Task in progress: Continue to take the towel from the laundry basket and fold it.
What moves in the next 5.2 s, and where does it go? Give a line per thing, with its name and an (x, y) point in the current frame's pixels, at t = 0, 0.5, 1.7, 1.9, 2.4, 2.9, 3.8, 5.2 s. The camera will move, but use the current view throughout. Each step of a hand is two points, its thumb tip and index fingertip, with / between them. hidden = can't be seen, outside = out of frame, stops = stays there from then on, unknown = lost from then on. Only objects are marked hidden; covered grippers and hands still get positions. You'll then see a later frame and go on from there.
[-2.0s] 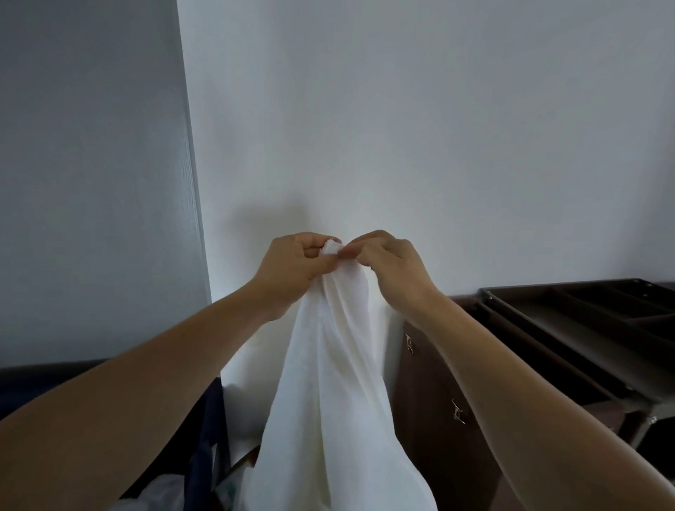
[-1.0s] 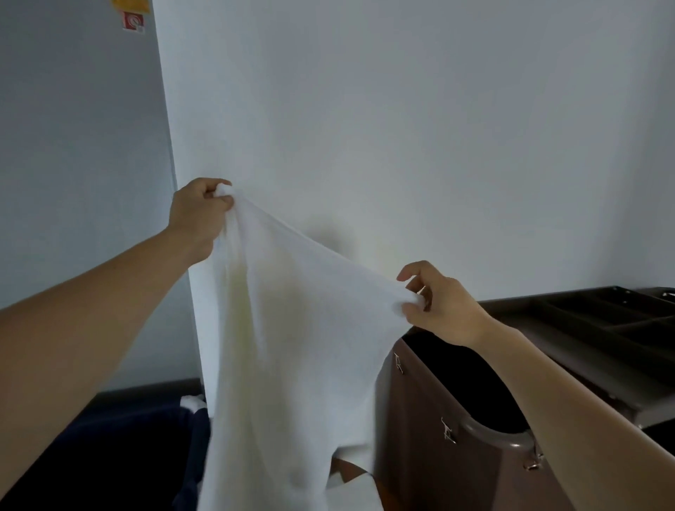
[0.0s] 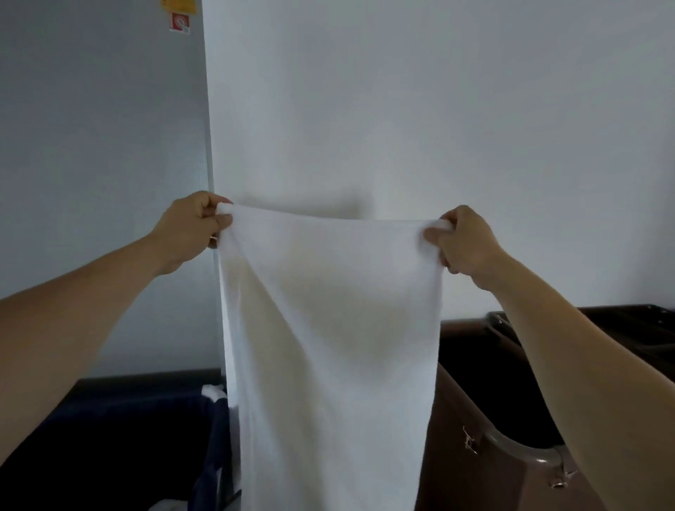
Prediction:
white towel: (332, 353) (316, 356) (333, 347) (341, 315) (339, 337) outside outside outside
left hand: (229, 214)/(233, 207) (219, 204)/(221, 195) (244, 204)/(240, 205) (246, 173)/(245, 171) (205, 241)/(203, 235) outside outside (270, 482)/(258, 474)
right hand: (432, 230)/(440, 230) (435, 225)/(435, 237) (432, 213)/(436, 226) (442, 185)/(445, 196) (458, 235)/(462, 246) outside (393, 498)/(395, 504) (383, 457)/(381, 457)

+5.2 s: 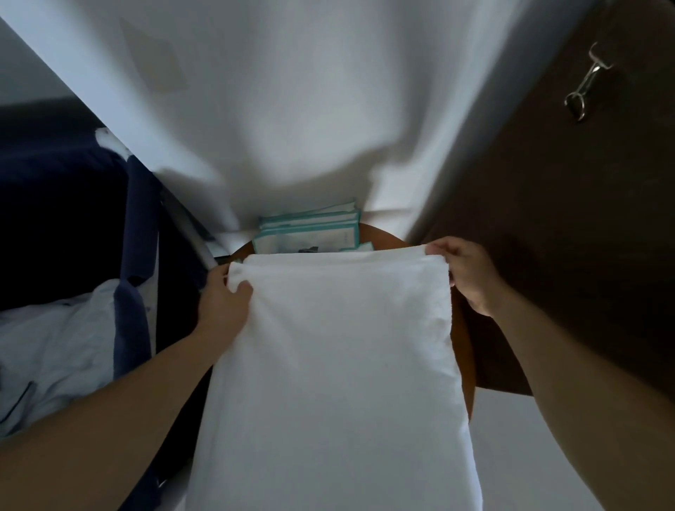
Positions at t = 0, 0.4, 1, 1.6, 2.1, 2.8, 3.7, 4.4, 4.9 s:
white towel: (340, 379) (339, 380) (339, 369) (335, 388) (328, 409) (333, 411) (296, 449) (320, 453) (325, 451)
left hand: (246, 280)/(228, 265) (238, 268)/(237, 257) (235, 252)/(238, 251) (253, 373)/(225, 359) (243, 456)/(221, 454) (243, 460)/(233, 460) (115, 372)/(104, 375) (206, 486)/(200, 500) (223, 501)/outside
right hand: (427, 252)/(423, 255) (418, 237)/(422, 242) (430, 244)/(429, 248) (419, 358)/(444, 340) (424, 438)/(463, 438) (433, 449)/(461, 445) (476, 393)/(481, 362) (448, 451)/(456, 453) (453, 463)/(460, 465)

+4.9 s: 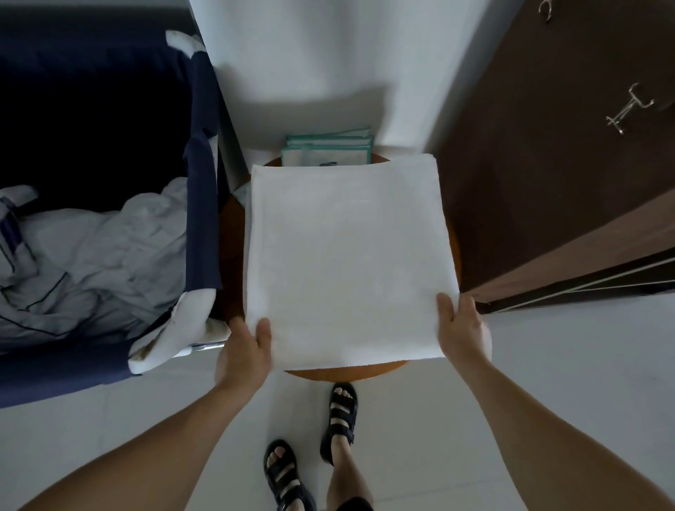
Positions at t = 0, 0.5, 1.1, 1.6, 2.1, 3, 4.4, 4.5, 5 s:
white towel: (351, 263) (312, 312) stops
white towel: (146, 242) (146, 242) (146, 242) (146, 242) (146, 242) outside (391, 166) (372, 205) (375, 112)
left hand: (262, 320)/(249, 331) (305, 315)/(282, 276) (266, 209)/(239, 169) (47, 213)/(12, 191) (103, 231)/(92, 219) (20, 139)/outside outside/(373, 2) (379, 62)/(380, 108) outside
right hand: (445, 294)/(449, 305) (385, 305)/(402, 266) (309, 223)/(320, 181) (92, 212)/(85, 158) (156, 240)/(158, 192) outside (422, 105)/(436, 24) (398, 169)/(396, 95) outside

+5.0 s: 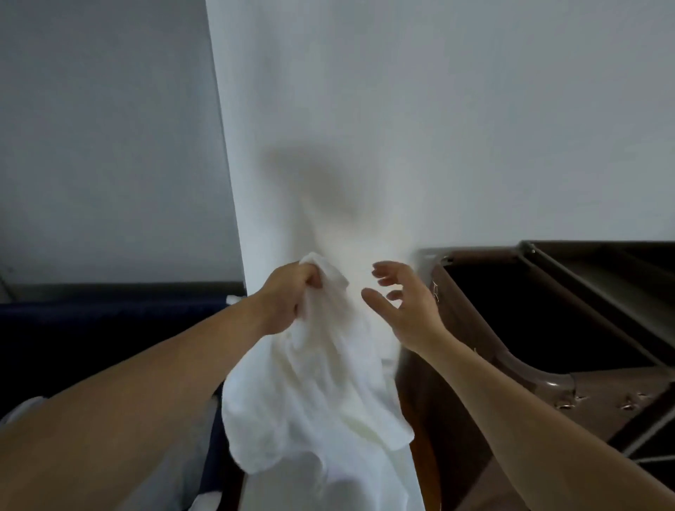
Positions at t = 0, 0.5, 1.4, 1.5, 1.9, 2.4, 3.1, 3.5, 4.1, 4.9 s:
white towel: (322, 385) (317, 371) (323, 394) (326, 392) (324, 394) (310, 403) (329, 375) (327, 395) (312, 398) (318, 389)
left hand: (317, 281)/(326, 285) (292, 239)/(295, 242) (353, 287)/(352, 287) (349, 274)/(349, 270) (322, 282)/(315, 277) (360, 299)/(343, 301) (307, 292)/(304, 302) (347, 272)/(358, 273) (342, 271)/(364, 269) (280, 272)/(282, 283)
right hand: (361, 293)/(370, 268) (361, 276)/(377, 269) (350, 274)/(352, 262) (351, 304)/(363, 266) (387, 288)/(386, 292) (371, 269)/(366, 275) (426, 230)/(427, 254) (346, 297)/(353, 297) (362, 281)/(335, 290) (378, 265)/(387, 263)

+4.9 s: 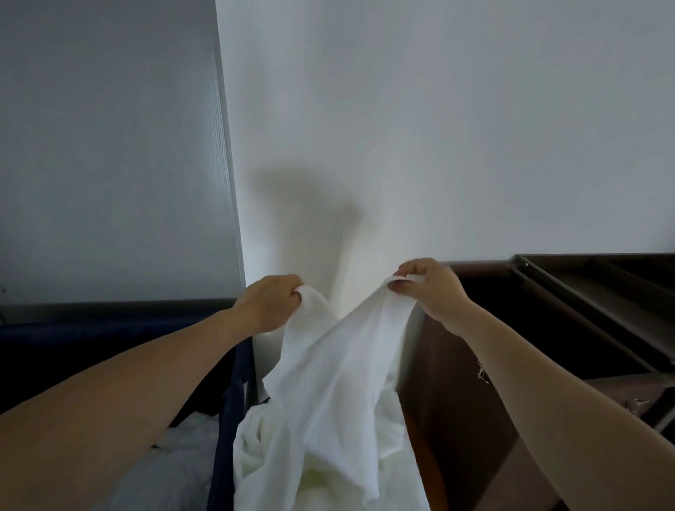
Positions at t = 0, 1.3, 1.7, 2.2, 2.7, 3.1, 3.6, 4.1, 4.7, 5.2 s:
white towel: (332, 406) (345, 387) (356, 367) (351, 379) (346, 395) (366, 354) (342, 382) (362, 335) (358, 385) (353, 410)
left hand: (292, 289)/(294, 300) (371, 260)/(365, 275) (322, 306)/(313, 322) (329, 301)/(323, 305) (359, 253)/(372, 251) (289, 300)/(281, 310) (350, 275)/(350, 268) (256, 282)/(260, 294) (320, 261)/(319, 266) (361, 270)/(363, 301)
right hand: (389, 282)/(397, 280) (371, 273)/(378, 279) (443, 212)/(454, 226) (391, 223)/(406, 237) (362, 290)/(367, 294) (431, 189)/(442, 207) (358, 266)/(376, 272) (451, 173)/(472, 190) (391, 265)/(414, 287) (364, 299)/(353, 302)

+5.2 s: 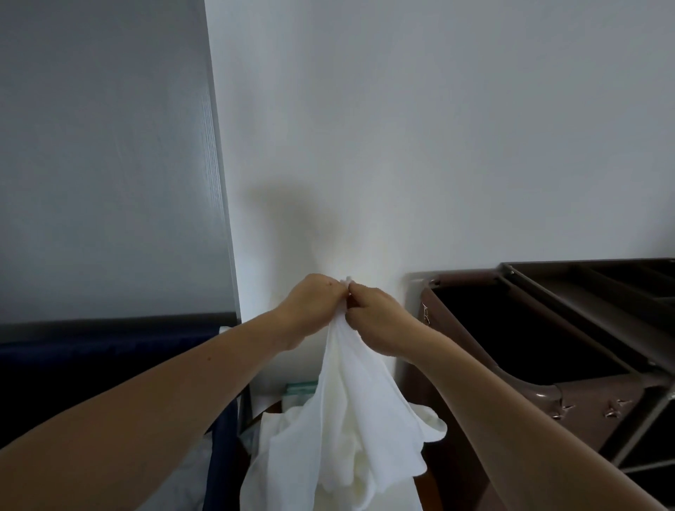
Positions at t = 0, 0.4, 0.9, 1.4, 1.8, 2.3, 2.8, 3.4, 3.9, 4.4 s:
white towel: (343, 416) (342, 405) (342, 301) (340, 307) (323, 327) (304, 340) (313, 362) (318, 375) (315, 380) (328, 370)
left hand: (349, 280)/(351, 310) (324, 280)/(321, 295) (288, 122)/(297, 129) (302, 92)/(301, 109) (313, 171)/(312, 181) (291, 148)/(293, 159) (276, 191)/(282, 189) (295, 197)/(302, 205) (294, 204)/(307, 198) (226, 211)/(253, 208)
right hand: (352, 308)/(342, 311) (358, 293)/(350, 276) (355, 153)/(380, 134) (329, 193)/(346, 203) (348, 234)/(368, 239) (353, 328)/(368, 333) (378, 341)/(379, 345) (384, 355)/(386, 357) (366, 399)/(373, 404) (402, 333)/(398, 328)

